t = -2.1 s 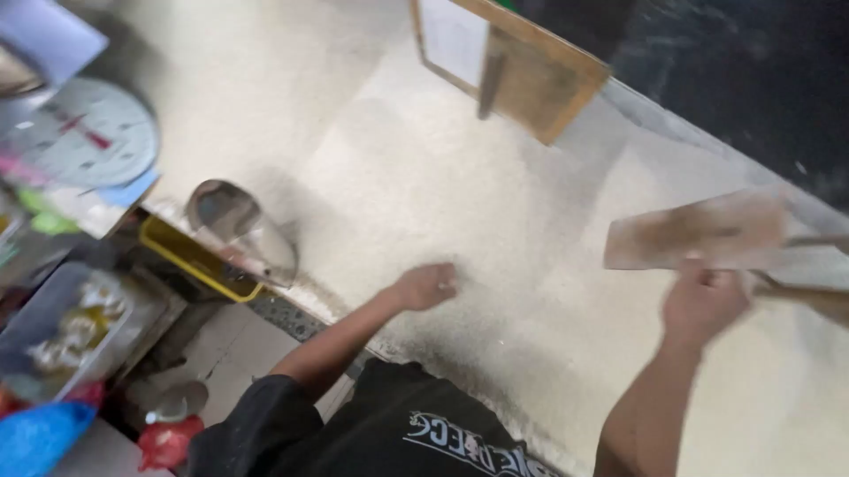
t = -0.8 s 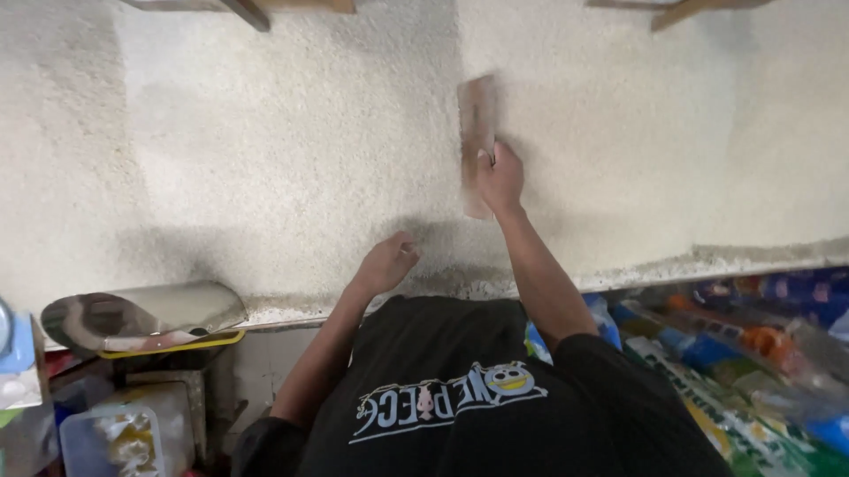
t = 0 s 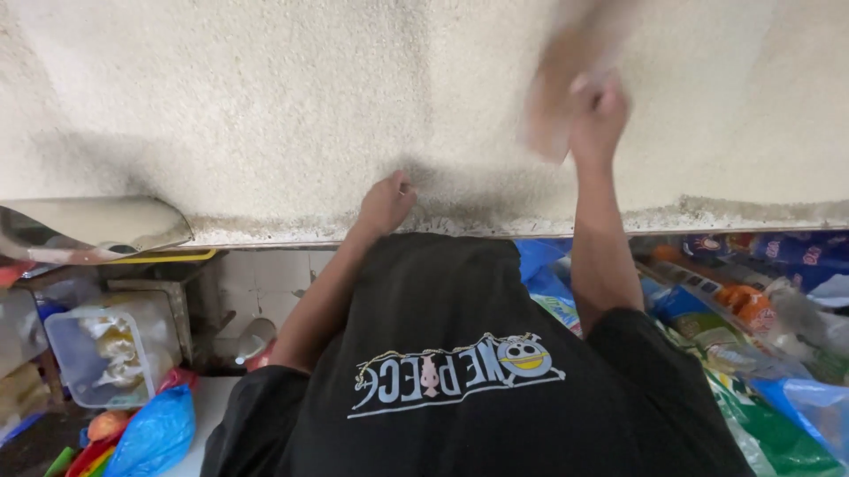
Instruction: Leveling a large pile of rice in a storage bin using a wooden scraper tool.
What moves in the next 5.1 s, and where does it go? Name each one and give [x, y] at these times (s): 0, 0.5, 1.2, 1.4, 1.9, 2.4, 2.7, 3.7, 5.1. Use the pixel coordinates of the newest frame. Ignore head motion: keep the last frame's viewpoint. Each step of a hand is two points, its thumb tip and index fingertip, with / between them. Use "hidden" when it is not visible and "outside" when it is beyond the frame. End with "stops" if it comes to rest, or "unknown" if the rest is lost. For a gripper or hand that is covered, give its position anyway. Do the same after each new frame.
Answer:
flat rectangular wooden scraper: [573, 77] [576, 45] [664, 18] [617, 139] [727, 26] [648, 209] [725, 55] hidden [492, 201]
left hand: [413, 191]/[407, 192] [443, 189]/[434, 182] [503, 159]/[496, 163] [519, 163]/[510, 160] [552, 156]/[539, 152] [519, 166]/[510, 162] [524, 158]/[517, 152] [461, 164]/[458, 163] [424, 154]/[421, 155]
right hand: [591, 79]/[583, 93] [603, 55]/[604, 55] [683, 35]/[684, 50] [634, 156]/[627, 144] [755, 14]/[728, 29] [665, 207]/[661, 207] [755, 46]/[745, 55] unknown

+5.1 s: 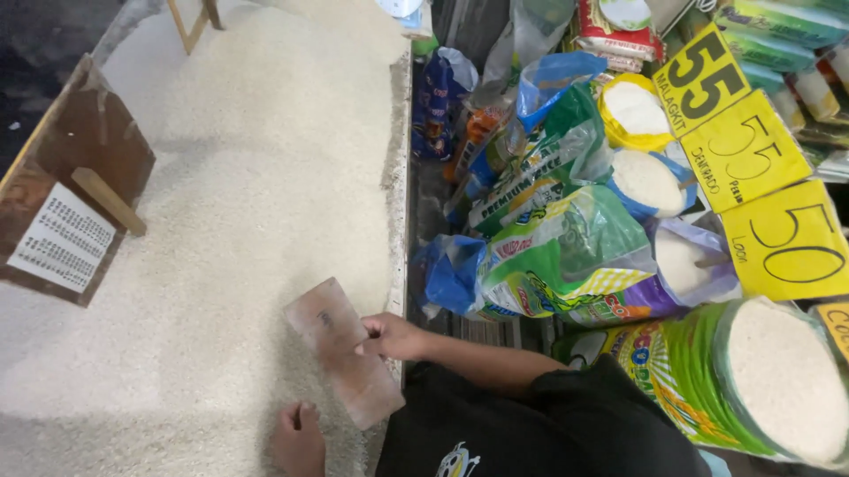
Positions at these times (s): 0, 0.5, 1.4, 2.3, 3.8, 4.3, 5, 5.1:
flat rectangular wooden scraper: [344, 352] [309, 301] [139, 396] [279, 409] outside outside outside outside
left hand: [308, 407]/[310, 410] [321, 415]/[317, 419] [338, 474]/[343, 473] outside outside outside outside outside
right hand: [358, 348]/[372, 341] [323, 294]/[325, 291] [169, 389]/[174, 383] [279, 403]/[286, 396] outside outside [266, 475]/[266, 476] outside

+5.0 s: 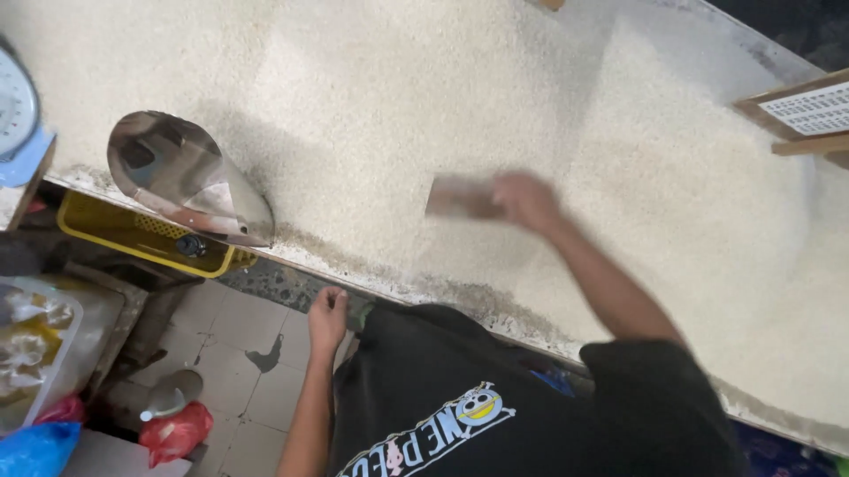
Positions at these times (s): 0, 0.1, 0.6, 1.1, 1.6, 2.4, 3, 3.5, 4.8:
flat rectangular wooden scraper: [480, 197] [498, 132] [401, 267] [423, 96] [429, 79] [282, 215] [324, 160] [419, 51] [496, 82]
shiny metal scoop: [188, 178] [188, 178] [188, 178] [188, 178] [188, 178] [77, 194] [109, 229] [171, 188] [186, 179]
left hand: [343, 295]/[343, 298] [338, 286]/[339, 290] [360, 300]/[363, 305] [320, 305]/[323, 306] [308, 318]/[311, 319] [128, 240]/[128, 243] [144, 270]/[147, 272] [199, 239]/[193, 228] [317, 323]/[303, 321]
right hand: [498, 200]/[498, 200] [510, 136]/[508, 121] [416, 260]/[419, 263] [433, 120]/[443, 123] [439, 86]/[443, 85] [292, 208]/[298, 205] [335, 153]/[330, 152] [432, 51]/[434, 54] [519, 85]/[530, 95]

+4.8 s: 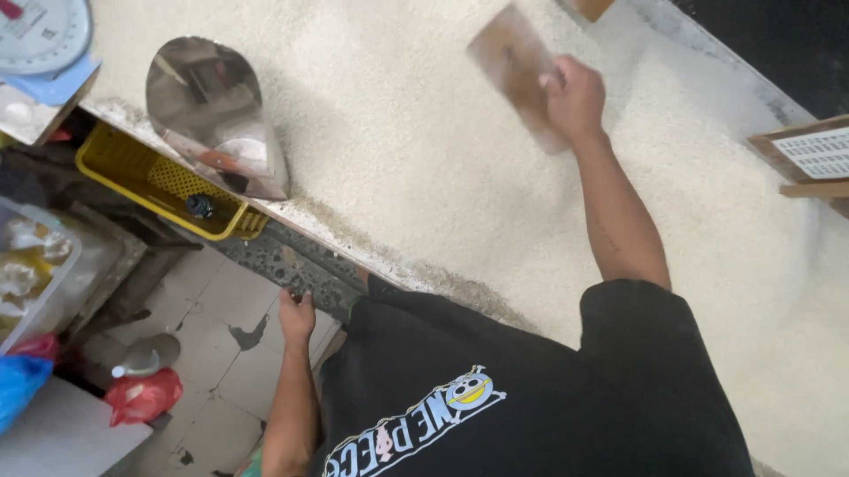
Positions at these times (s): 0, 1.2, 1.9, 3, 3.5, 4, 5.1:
flat rectangular wooden scraper: [523, 78] [609, 155] [599, 162] [555, 251] [595, 168] [599, 125] [567, 249]
left hand: [308, 291]/[294, 289] [328, 303]/[319, 302] [333, 302]/[322, 300] [315, 326]/[304, 319] [323, 312]/[312, 307] [322, 272]/[312, 269] [315, 330]/[305, 320]
right hand: [544, 84]/[553, 94] [623, 149]/[622, 160] [614, 159]/[613, 174] [557, 263]/[556, 271] [616, 160]/[612, 171] [620, 107]/[617, 108] [565, 259]/[561, 267]

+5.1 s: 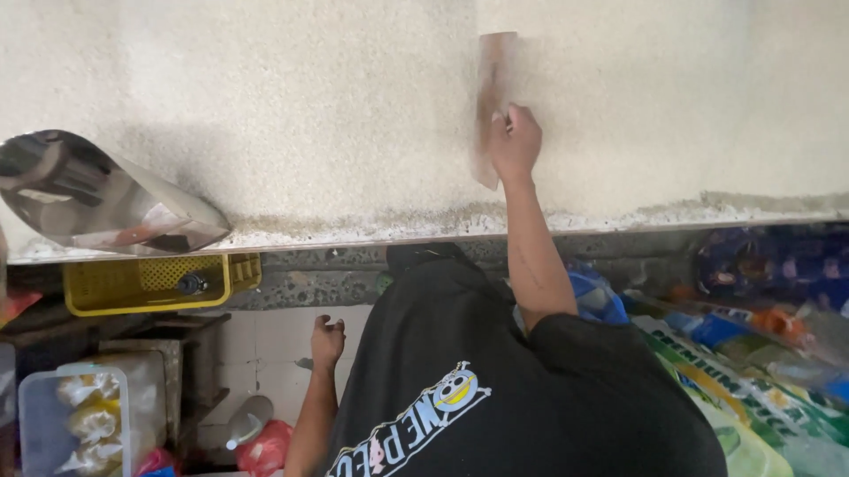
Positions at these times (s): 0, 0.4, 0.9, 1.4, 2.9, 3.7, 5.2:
flat rectangular wooden scraper: [494, 109] [556, 78] [601, 48] [433, 211] outside outside [382, 15]
left hand: [339, 319]/[328, 317] [339, 324]/[327, 322] [376, 265]/[364, 260] [387, 291]/[376, 291] [362, 297]/[353, 303] [337, 274]/[325, 276] [353, 293]/[349, 296]
right hand: [498, 118]/[499, 128] [556, 88]/[560, 95] [605, 63]/[605, 71] [445, 208]/[446, 206] outside outside [391, 6]/[406, 13]

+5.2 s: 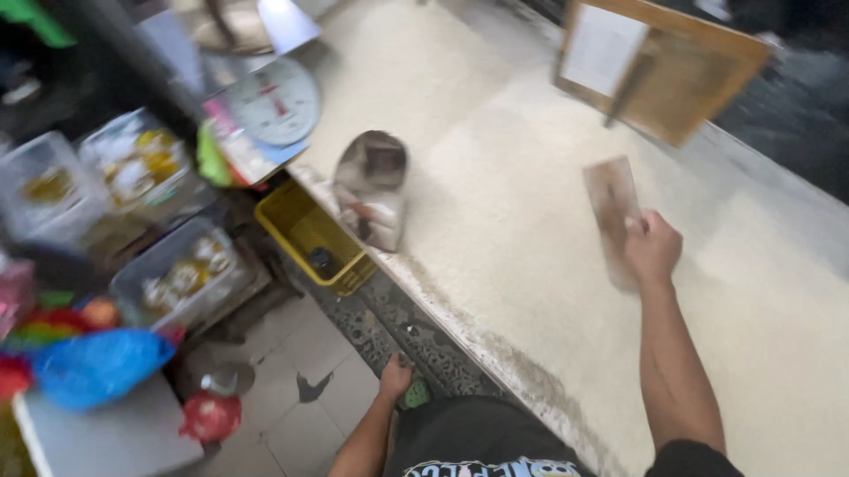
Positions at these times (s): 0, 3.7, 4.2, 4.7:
flat rectangular wooden scraper: [616, 223] outside [816, 446] outside
right hand: [627, 223]/[633, 234] outside [846, 453]/[825, 451] outside

